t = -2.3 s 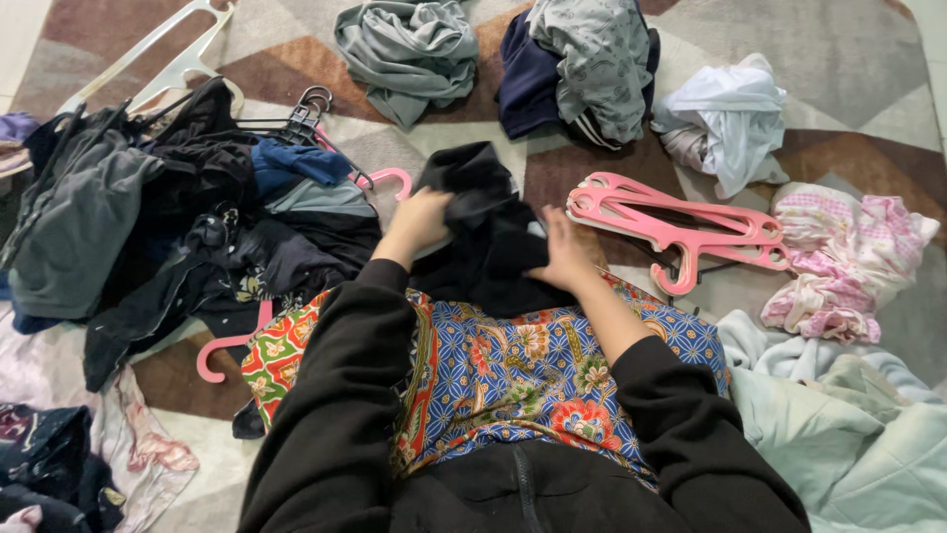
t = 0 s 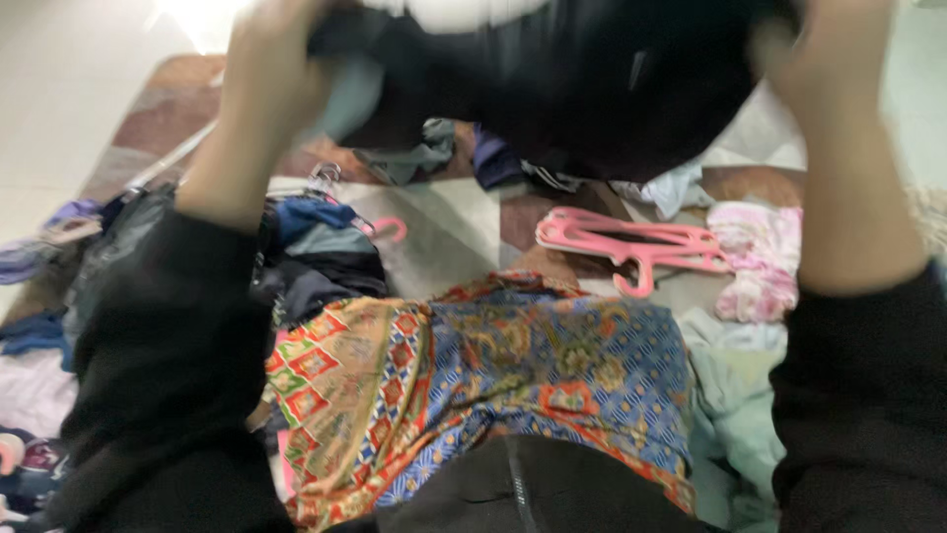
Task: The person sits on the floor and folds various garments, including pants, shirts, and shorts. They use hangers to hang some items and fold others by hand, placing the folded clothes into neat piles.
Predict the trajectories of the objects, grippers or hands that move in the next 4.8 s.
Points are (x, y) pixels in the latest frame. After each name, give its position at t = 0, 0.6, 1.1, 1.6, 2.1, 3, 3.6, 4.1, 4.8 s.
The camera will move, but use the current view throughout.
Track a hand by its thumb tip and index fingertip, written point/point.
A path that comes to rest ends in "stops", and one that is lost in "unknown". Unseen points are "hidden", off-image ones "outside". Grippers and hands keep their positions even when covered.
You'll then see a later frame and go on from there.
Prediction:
black pants: (555, 86) (489, 318) (509, 279) (487, 246) (552, 229) (496, 227) (476, 206) (424, 212) (494, 264)
left hand: (343, 102)/(349, 65) (396, 369)/(415, 336) (463, 300)/(474, 275) (430, 278)/(437, 236) (453, 154)/(447, 138) (447, 241)/(452, 195) (478, 255)/(443, 171) (418, 223)/(388, 190) (476, 272)/(463, 218)
right hand: (756, 90)/(743, 77) (611, 359)/(589, 317) (576, 299)/(555, 266) (529, 249)/(516, 244) (628, 275)/(621, 248) (531, 220)/(532, 203) (476, 223)/(473, 207) (461, 240)/(470, 171) (502, 273)/(490, 241)

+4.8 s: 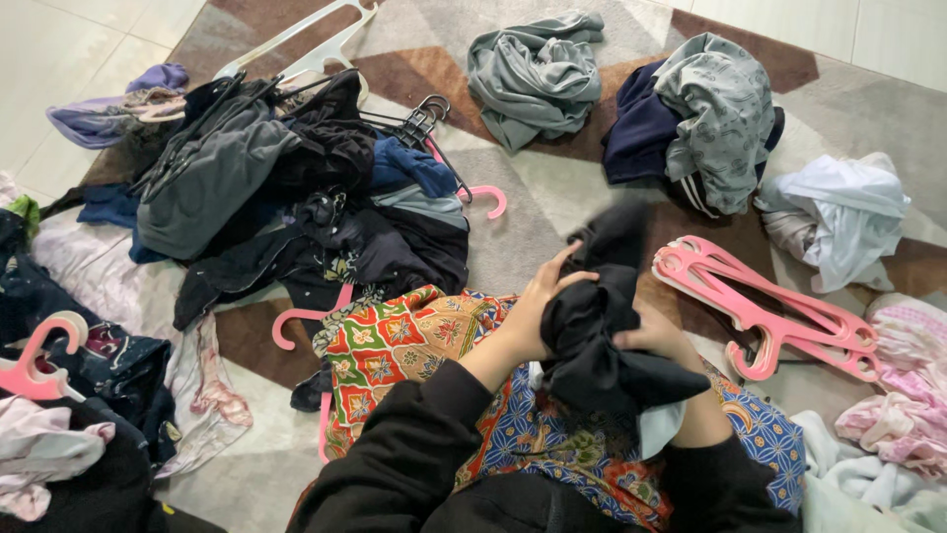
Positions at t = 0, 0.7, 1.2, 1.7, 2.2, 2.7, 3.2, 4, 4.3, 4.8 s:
black pants: (607, 333) (449, 144) (445, 147) (421, 137) (475, 131) (521, 35) (506, 59) stops
plain gray garment: (533, 78) (533, 78) (533, 78) (557, 223) (574, 304) (574, 304) (574, 304) (597, 255) (590, 225) (612, 298)
left hand: (581, 335)/(589, 272) (447, 161)/(438, 156) (452, 159)/(441, 156) (429, 149)/(412, 148) (483, 152)/(450, 131) (492, 68)/(437, 13) (539, 246)/(508, 220) (575, 259)/(577, 224) (527, 230)/(549, 191) (595, 287)/(582, 211)
right hand: (606, 336)/(598, 286) (562, 159)/(575, 103) (536, 114)/(521, 83) (586, 279)/(569, 271) (563, 232)/(601, 165) (548, 84)/(598, 41) (618, 264)/(642, 235) (631, 284)/(674, 245) (670, 258)/(655, 235) (655, 254)/(669, 229)

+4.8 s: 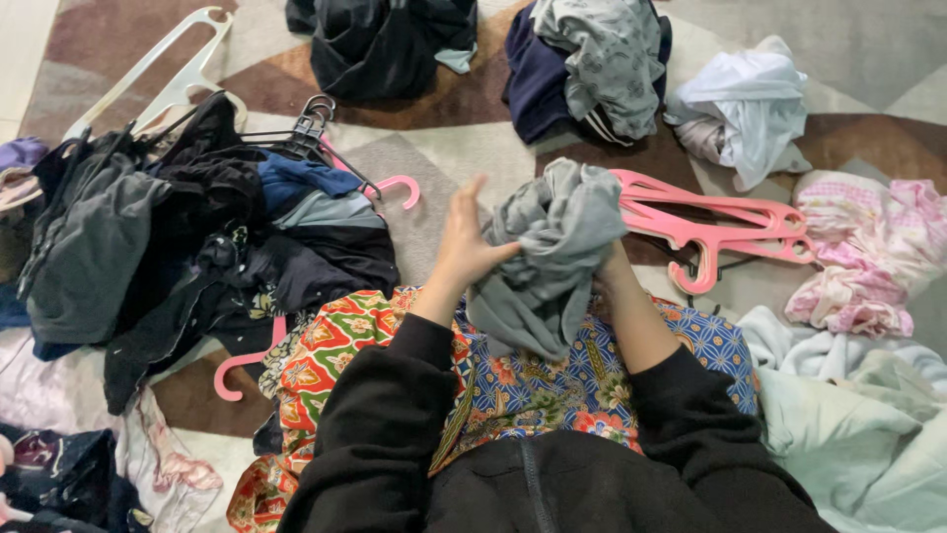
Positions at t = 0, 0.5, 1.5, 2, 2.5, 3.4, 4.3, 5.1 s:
plain gray garment: (545, 255) (537, 208) (537, 208) (537, 208) (537, 208) (537, 208) (551, 209) (526, 27)
left hand: (519, 252)/(486, 182) (516, 288)/(538, 230) (513, 284)/(540, 228) (516, 285)/(540, 227) (513, 283)/(537, 227) (514, 283)/(539, 224) (527, 247)/(538, 207) (481, 180)/(469, 161)
right hand: (569, 203)/(580, 174) (548, 267)/(538, 225) (551, 266)/(537, 224) (552, 269)/(539, 223) (557, 270)/(539, 224) (555, 266)/(538, 222) (525, 269)/(544, 218) (531, 66)/(571, 23)

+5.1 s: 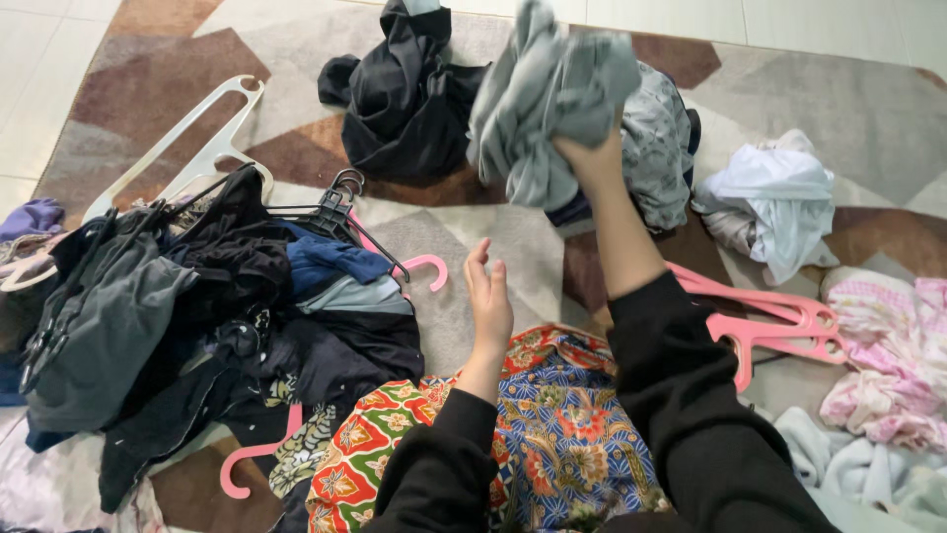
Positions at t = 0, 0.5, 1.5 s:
plain gray garment: (547, 104) (502, 108) (502, 108)
left hand: (501, 262)/(488, 239) (489, 255)/(485, 236) (510, 388)/(488, 336)
right hand: (553, 144)/(593, 103) (548, 210)/(562, 181) (522, 377)/(530, 325)

